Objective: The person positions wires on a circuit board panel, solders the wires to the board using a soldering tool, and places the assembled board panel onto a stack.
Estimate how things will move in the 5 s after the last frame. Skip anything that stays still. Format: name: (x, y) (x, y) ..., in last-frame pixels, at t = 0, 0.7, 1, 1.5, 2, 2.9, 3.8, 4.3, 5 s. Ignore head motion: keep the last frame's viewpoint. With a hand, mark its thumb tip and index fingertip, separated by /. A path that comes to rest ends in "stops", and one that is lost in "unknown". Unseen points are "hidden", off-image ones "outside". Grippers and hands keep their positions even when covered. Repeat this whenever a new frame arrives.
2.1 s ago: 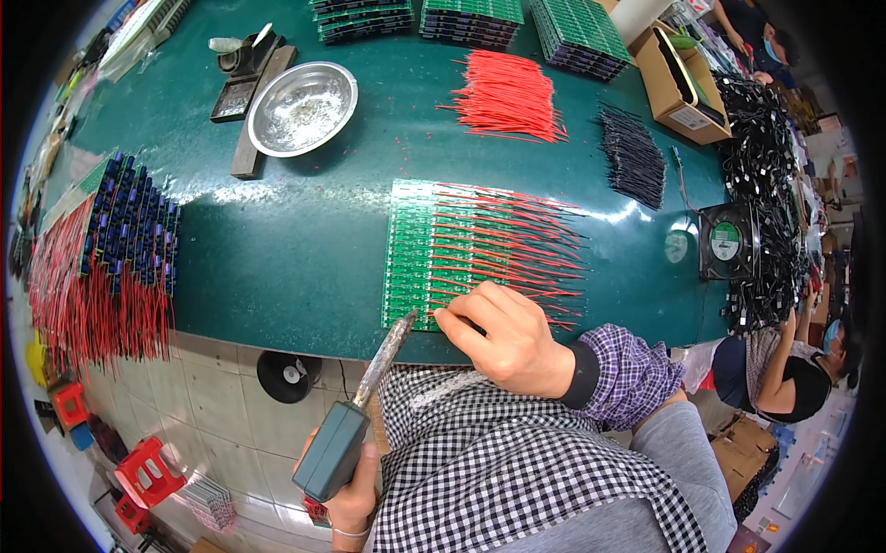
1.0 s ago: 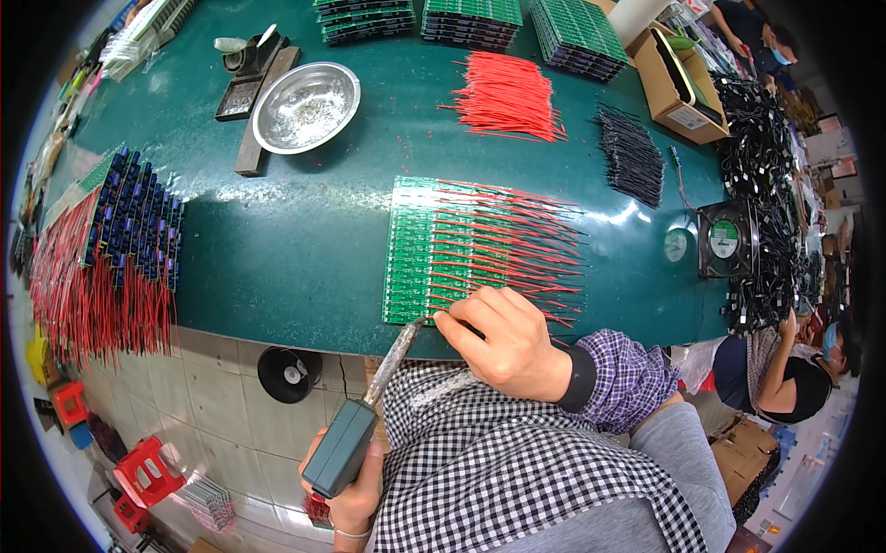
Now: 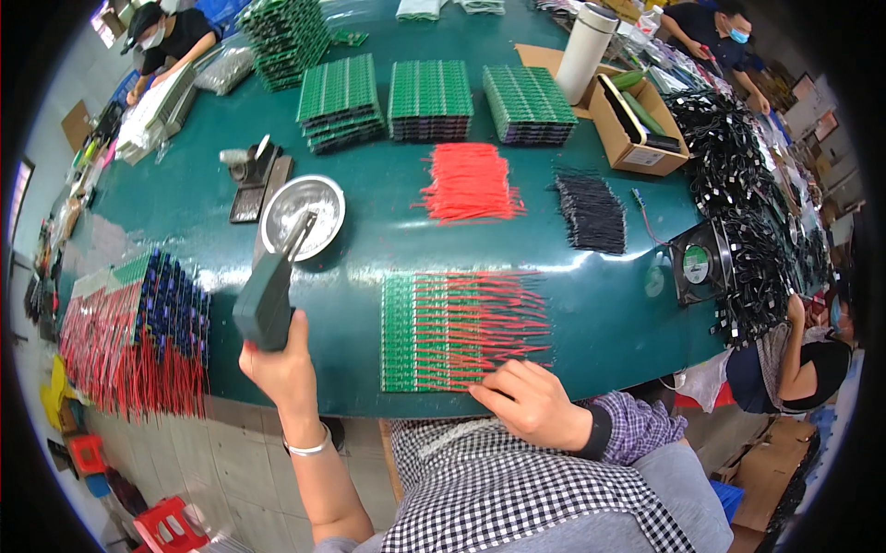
dark green soldering gun: (273, 281) (270, 352) (271, 371) (305, 357) (313, 348) (316, 351) (308, 361) (324, 360) (357, 369)
small bunch of black wires: hidden hidden hidden hidden hidden (577, 195) (519, 209) (440, 279) (435, 283)
left hand: (295, 313)/(283, 316) (309, 378)/(289, 377) (313, 383)/(293, 382) (336, 385)/(309, 381) (345, 376)/(320, 374) (350, 379)/(321, 375) (337, 391)/(305, 360) (352, 392)/(324, 367) (369, 394)/(352, 386)
right hand: (496, 405)/(480, 388) (592, 215)/(586, 209) (576, 204)/(571, 200) (591, 207)/(591, 204) (594, 206)/(593, 201) (586, 222)/(581, 217) (531, 243)/(525, 235) (449, 293)/(434, 278) (445, 300)/(430, 281)

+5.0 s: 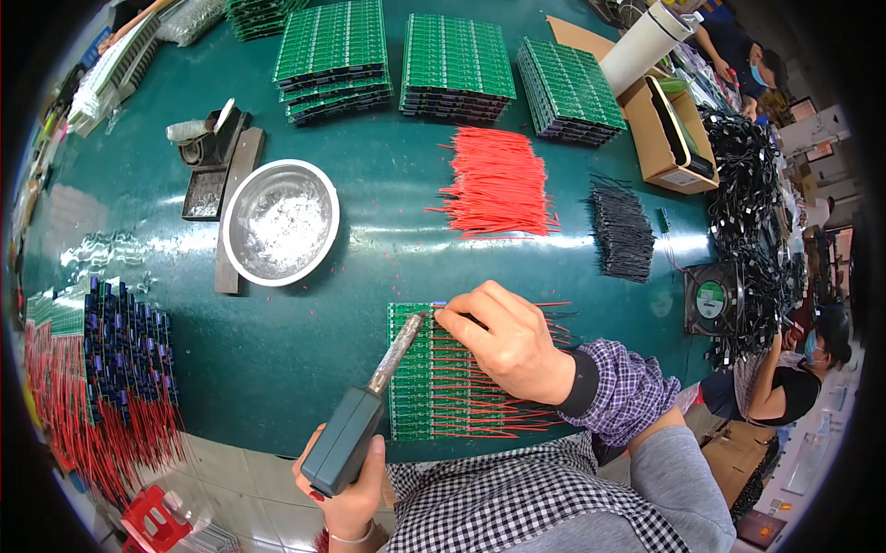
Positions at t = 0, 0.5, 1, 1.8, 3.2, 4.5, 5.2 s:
dark green soldering gun: (357, 411) (353, 415) (346, 419) (358, 419) (360, 428) (358, 436) (351, 442)
small bunch of black wires: (451, 314) (451, 314) (451, 314) (450, 324) (450, 333) (451, 343) (450, 342)
left hand: (374, 439)/(353, 431) (374, 441)/(353, 433) (368, 447)/(336, 433) (374, 449)/(355, 439) (376, 457)/(355, 445) (374, 463)/(353, 453) (370, 467)/(348, 456)
right hand: (462, 333)/(448, 313) (460, 335)/(449, 314) (461, 339)/(449, 316) (459, 346)/(450, 325) (459, 355)/(449, 333) (458, 364)/(448, 343) (459, 363)/(449, 342)

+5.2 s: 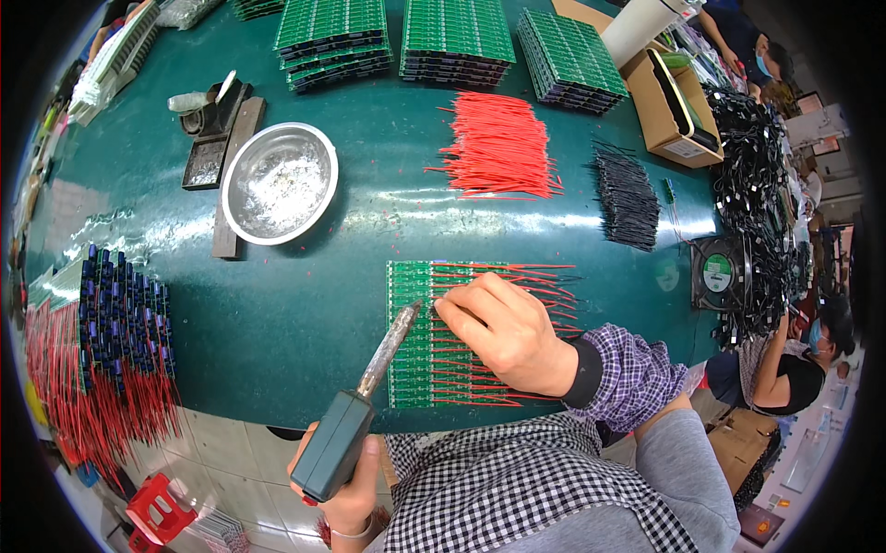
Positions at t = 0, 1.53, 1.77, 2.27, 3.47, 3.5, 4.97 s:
dark green soldering gun: (349, 412) (348, 420) (351, 421) (359, 423) (356, 432) (356, 432) (358, 439)
small bunch of black wires: (451, 304) (453, 318) (453, 320) (452, 323) (453, 333) (453, 333) (454, 342)
left hand: (368, 438)/(345, 427) (368, 447)/(344, 433) (371, 447)/(347, 432) (376, 449)/(357, 437) (375, 459)/(352, 447) stops
right hand: (461, 328)/(450, 304) (464, 341)/(453, 319) (464, 345)/(452, 324) (461, 346)/(451, 324) (463, 355)/(451, 336) stops

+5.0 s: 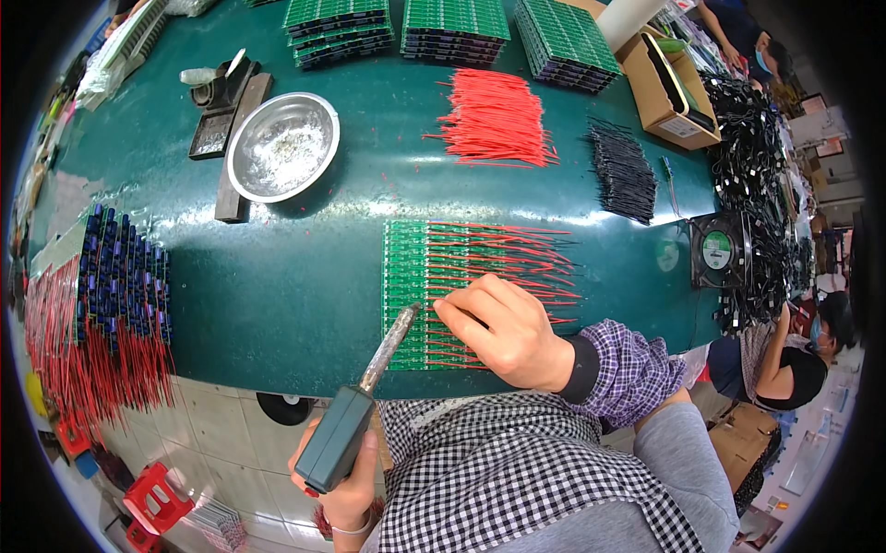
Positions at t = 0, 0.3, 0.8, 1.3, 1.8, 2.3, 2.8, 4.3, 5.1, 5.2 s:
left hand: (366, 435)/(346, 422) (373, 436)/(339, 418) (366, 441)/(341, 427) (367, 438)/(343, 424) (372, 436)/(349, 425) (369, 438)/(344, 428) (374, 439)/(353, 432) (301, 240)/(259, 227) (442, 136)/(394, 105) (380, 161)/(328, 140)
right hand: (461, 326)/(447, 303) (460, 326)/(448, 303) (460, 326)/(447, 302) (460, 328)/(445, 305) (457, 325)/(443, 305) (457, 329)/(444, 307) (456, 333)/(446, 315) (581, 178)/(587, 184) (567, 161)/(575, 161) (579, 178)/(585, 173)

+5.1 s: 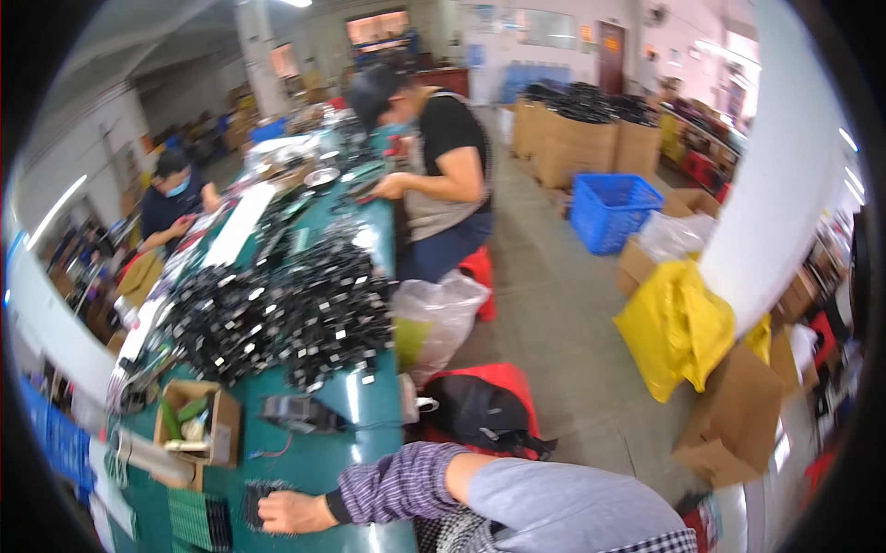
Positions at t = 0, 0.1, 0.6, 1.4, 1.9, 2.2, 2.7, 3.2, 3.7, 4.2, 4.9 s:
small bunch of black wires: hidden hidden hidden (264, 512) (301, 518) (296, 545) outside outside outside stops
right hand: (279, 528)/(277, 524) (288, 520)/(284, 517) (293, 522)/(288, 521) (296, 530)/(294, 528) (337, 523)/(334, 522) (327, 551)/(321, 550) outside outside outside stops

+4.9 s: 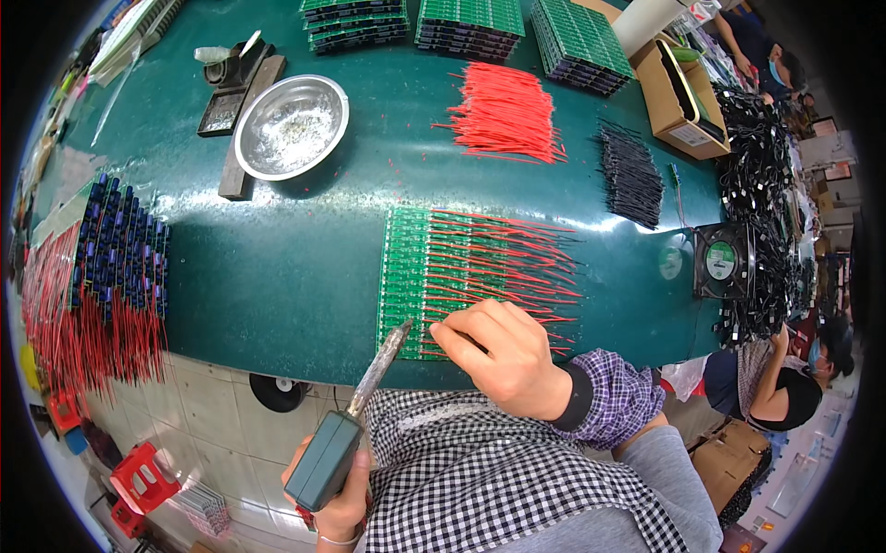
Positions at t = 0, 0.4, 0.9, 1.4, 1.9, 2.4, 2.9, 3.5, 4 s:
small bunch of black wires: (448, 329) (446, 328) (447, 328) (447, 337) (447, 338) (446, 339) (448, 344) stops
left hand: (360, 452)/(340, 445) (363, 454)/(347, 443) (358, 457)/(344, 453) (358, 459)/(342, 453) (363, 461)/(346, 449) (356, 463)/(341, 458) (358, 465)/(341, 457) (364, 466)/(348, 456) (359, 468)/(344, 463)
right hand: (454, 348)/(446, 327) (453, 347)/(442, 327) (451, 346)/(440, 325) (455, 355)/(441, 334) (453, 357)/(440, 336) (451, 355)/(438, 335) (452, 362)/(441, 342) stops

